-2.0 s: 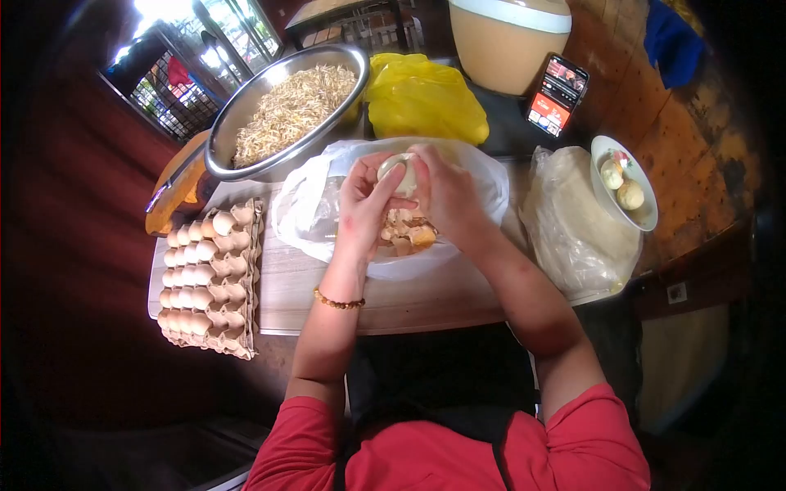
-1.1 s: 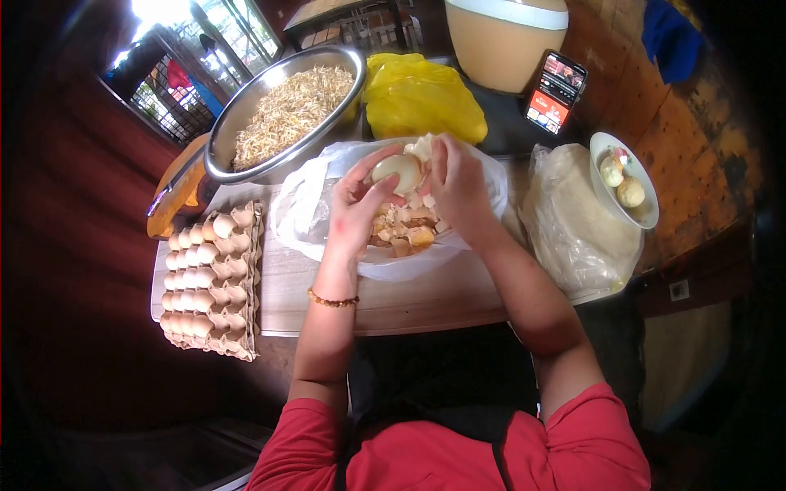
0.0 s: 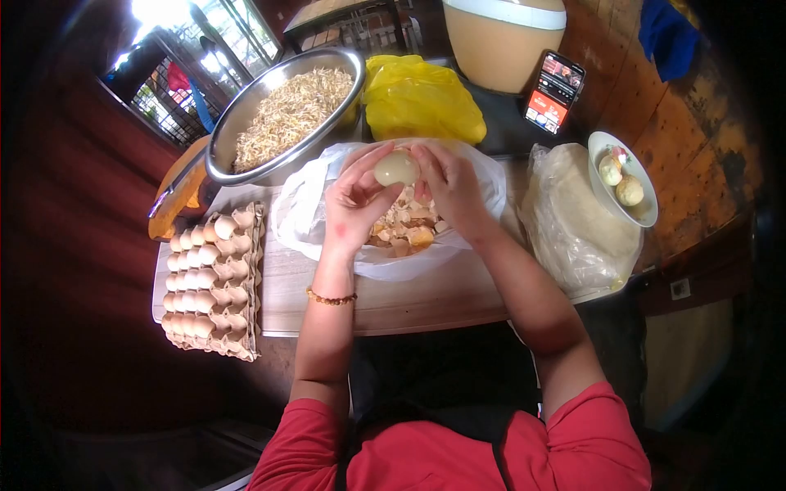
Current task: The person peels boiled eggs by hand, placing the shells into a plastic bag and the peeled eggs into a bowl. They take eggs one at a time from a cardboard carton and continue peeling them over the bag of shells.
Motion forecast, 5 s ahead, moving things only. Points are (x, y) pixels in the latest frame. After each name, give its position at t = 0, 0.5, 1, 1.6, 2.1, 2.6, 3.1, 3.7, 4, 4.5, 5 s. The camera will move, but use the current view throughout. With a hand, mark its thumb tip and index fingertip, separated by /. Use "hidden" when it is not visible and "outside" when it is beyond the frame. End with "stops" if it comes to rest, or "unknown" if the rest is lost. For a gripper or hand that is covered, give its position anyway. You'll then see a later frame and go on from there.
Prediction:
peeled boiled egg: (397, 169) (393, 168) (394, 167) (401, 166) (398, 161) (401, 166) (384, 163) (369, 158) (387, 170) (378, 154) (384, 62)
left hand: (398, 187)/(392, 144) (395, 183)/(387, 143) (392, 178)/(381, 143) (394, 180)/(387, 148) (385, 172)/(383, 142) (402, 180)/(390, 150) (370, 160)/(379, 144) (355, 160)/(358, 134) (392, 185)/(377, 135) (373, 171)/(358, 127) (392, 65)/(378, 48)
right hand: (415, 149)/(407, 154) (411, 162)/(408, 144) (413, 150)/(402, 160) (429, 140)/(416, 148) (428, 134)/(414, 146) (427, 153)/(412, 143) (420, 154)/(408, 149) (400, 168)/(396, 143) (404, 167)/(400, 149) (423, 151)/(425, 142) (409, 200)/(412, 198)

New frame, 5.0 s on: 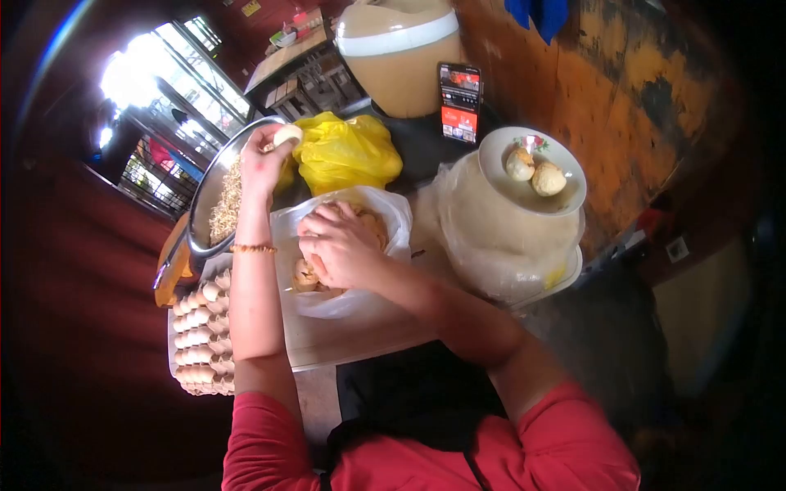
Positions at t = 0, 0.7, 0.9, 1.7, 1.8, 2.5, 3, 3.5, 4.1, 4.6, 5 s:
peeled boiled egg: (286, 136) (322, 178) hidden hidden hidden hidden hidden hidden hidden hidden hidden
pale-shelled boiled egg: (210, 291) hidden hidden hidden hidden hidden (195, 303) (184, 307) (269, 267) (296, 238) (297, 239)
yellow plastic bag: (346, 153) (349, 156) (349, 155) (346, 152) (342, 144) (337, 135) stops
left hand: (291, 138)/(280, 125) (333, 168)/(326, 168) (338, 167)/(320, 181) (297, 120)/(295, 113) (270, 75)/(275, 69) (243, 139)/(236, 106) (208, 291)/(200, 285) (195, 304)/(170, 295) (270, 268)/(277, 242) (287, 234)/(303, 220) (288, 235)/(303, 220)
right hand: (316, 253)/(316, 252) (308, 248)/(310, 245) (311, 248)/(310, 244) (330, 224)/(332, 212) (326, 221)/(328, 208) (307, 233)/(315, 223) (300, 238)/(301, 229) (300, 238)/(301, 230) (280, 285)/(253, 240) (297, 254)/(288, 213) (300, 251)/(288, 212)

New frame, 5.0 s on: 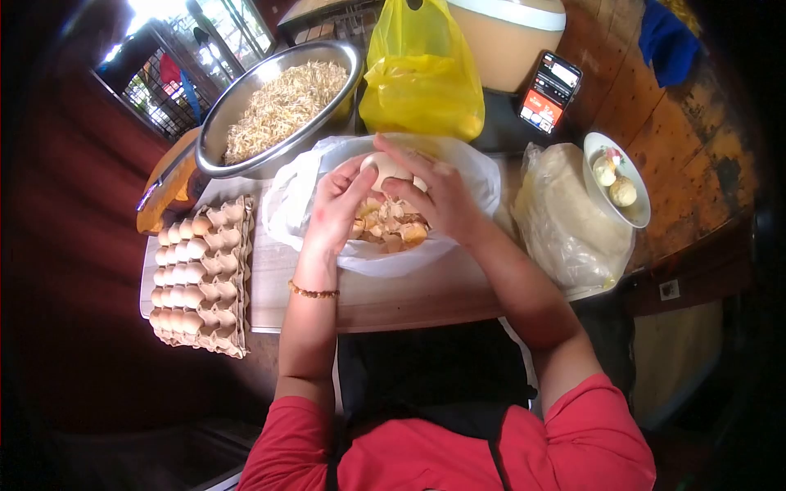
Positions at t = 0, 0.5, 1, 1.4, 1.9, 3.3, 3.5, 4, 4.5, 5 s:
pale-shelled boiled egg: (387, 172) (386, 172) (376, 165) (374, 164) (371, 163) (372, 162) (369, 160) (371, 155) (396, 166) (396, 162)
left hand: (370, 165)/(386, 153) (373, 164)/(384, 152) (364, 158)/(377, 150) (365, 157)/(375, 148) (354, 155)/(372, 147) (352, 153)/(370, 151) (351, 152)/(369, 150) (352, 153)/(361, 142) (390, 171)/(388, 157) (382, 164)/(388, 156)
right hand: (386, 188)/(384, 135) (397, 168)/(386, 138) (398, 171)/(400, 159) (397, 169)/(403, 160) (392, 173)/(393, 152) (394, 169)/(401, 162) (392, 175)/(399, 165) (395, 163)/(399, 148) (419, 145)/(405, 138) (424, 142)/(412, 143)

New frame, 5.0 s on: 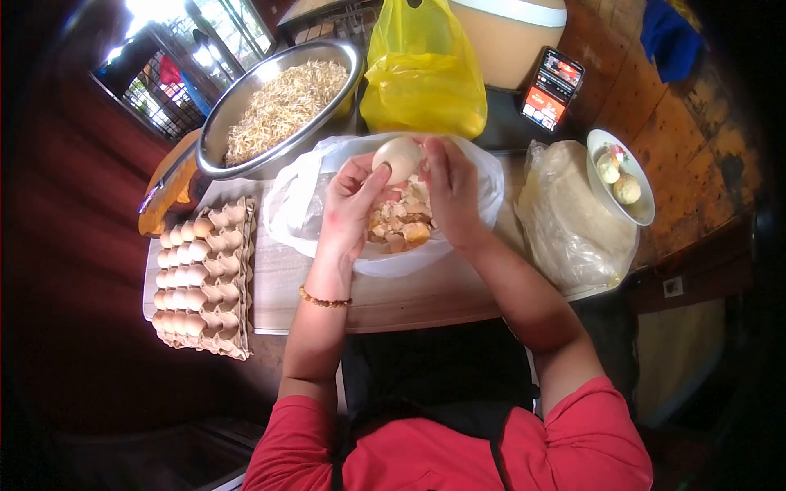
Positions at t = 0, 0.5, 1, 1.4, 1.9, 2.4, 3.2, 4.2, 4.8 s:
pale-shelled boiled egg: (398, 161) (402, 164) (401, 165) (403, 169) (397, 170) (401, 170) (389, 160) (392, 163) (394, 184)
left hand: (384, 164)/(390, 156) (397, 173)/(391, 154) (383, 167)/(399, 156) (391, 175)/(401, 158) (379, 169)/(396, 157) (380, 165)/(397, 163) (366, 167)/(382, 148) (393, 178)/(395, 154) (382, 188)/(396, 149)
right hand: (426, 140)/(414, 142) (427, 140)/(424, 142) (417, 144)/(411, 142) (422, 143)/(415, 145) (414, 151)/(406, 145) (423, 148)/(413, 145) (412, 147)/(410, 144) (415, 150)/(413, 147) (418, 155)/(418, 153)

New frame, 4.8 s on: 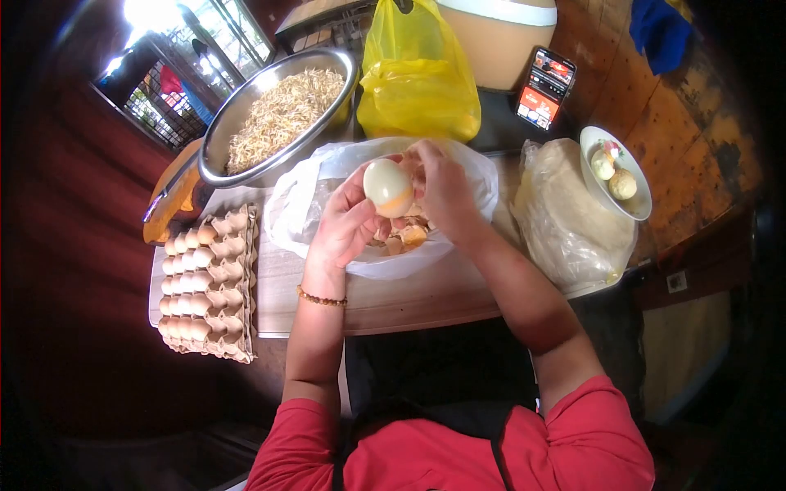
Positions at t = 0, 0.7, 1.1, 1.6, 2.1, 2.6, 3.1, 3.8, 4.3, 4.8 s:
pale-shelled boiled egg: (388, 188) (387, 167) (389, 176) (381, 173) (390, 176) (392, 175) (398, 179) (388, 183) (396, 191) (376, 171)
left hand: (376, 192)/(390, 154) (362, 164)/(370, 156) (389, 178)/(390, 157) (379, 172)/(383, 158) (388, 176)/(391, 160) (389, 175)/(393, 162) (397, 180)/(400, 164) (388, 191)/(389, 160) (394, 196)/(397, 169) (373, 178)/(374, 155)
right hand: (412, 159)/(412, 157) (387, 169)/(395, 137) (397, 161)/(392, 144) (396, 161)/(390, 143) (405, 158)/(396, 144) (409, 151)/(400, 146) (414, 146)/(410, 149) (397, 163)/(389, 158) (401, 158)/(397, 163) (409, 147)/(409, 152)

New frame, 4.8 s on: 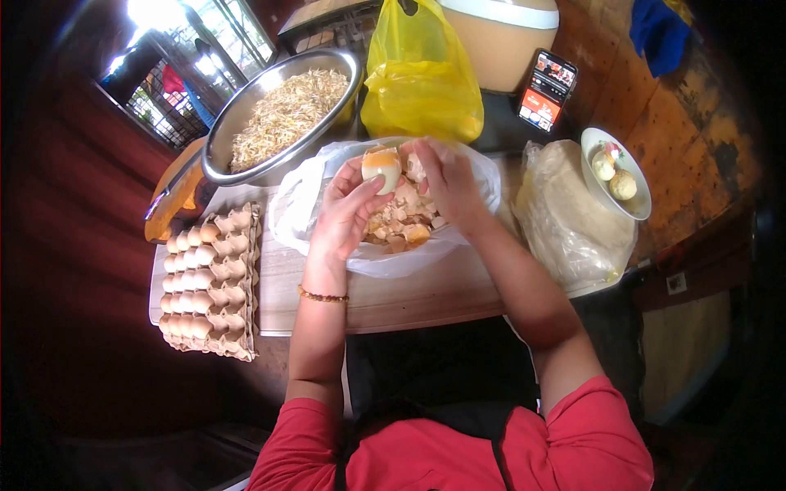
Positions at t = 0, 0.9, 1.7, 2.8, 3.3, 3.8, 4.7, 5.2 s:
pale-shelled boiled egg: (381, 169) (392, 178) (353, 170) (415, 78) hidden hidden hidden hidden
brown-shelled egg: (209, 232) (209, 232) (209, 232) (209, 232) (209, 232) (196, 242) (190, 253) (342, 220)
left hand: (377, 176)/(379, 154) (399, 181)/(388, 155) (332, 153)/(360, 147) (435, 67)/(401, 59) (365, 37)/(344, 47) (209, 242)/(191, 235) (210, 253)/(168, 247) (328, 220)/(332, 190)
right hand: (413, 146)/(413, 152) (411, 154)/(413, 153) (433, 137)/(433, 138) (389, 188)/(402, 184) (390, 179)/(396, 174) (383, 177)/(387, 171) (394, 171)/(402, 166) (365, 232)/(351, 167)

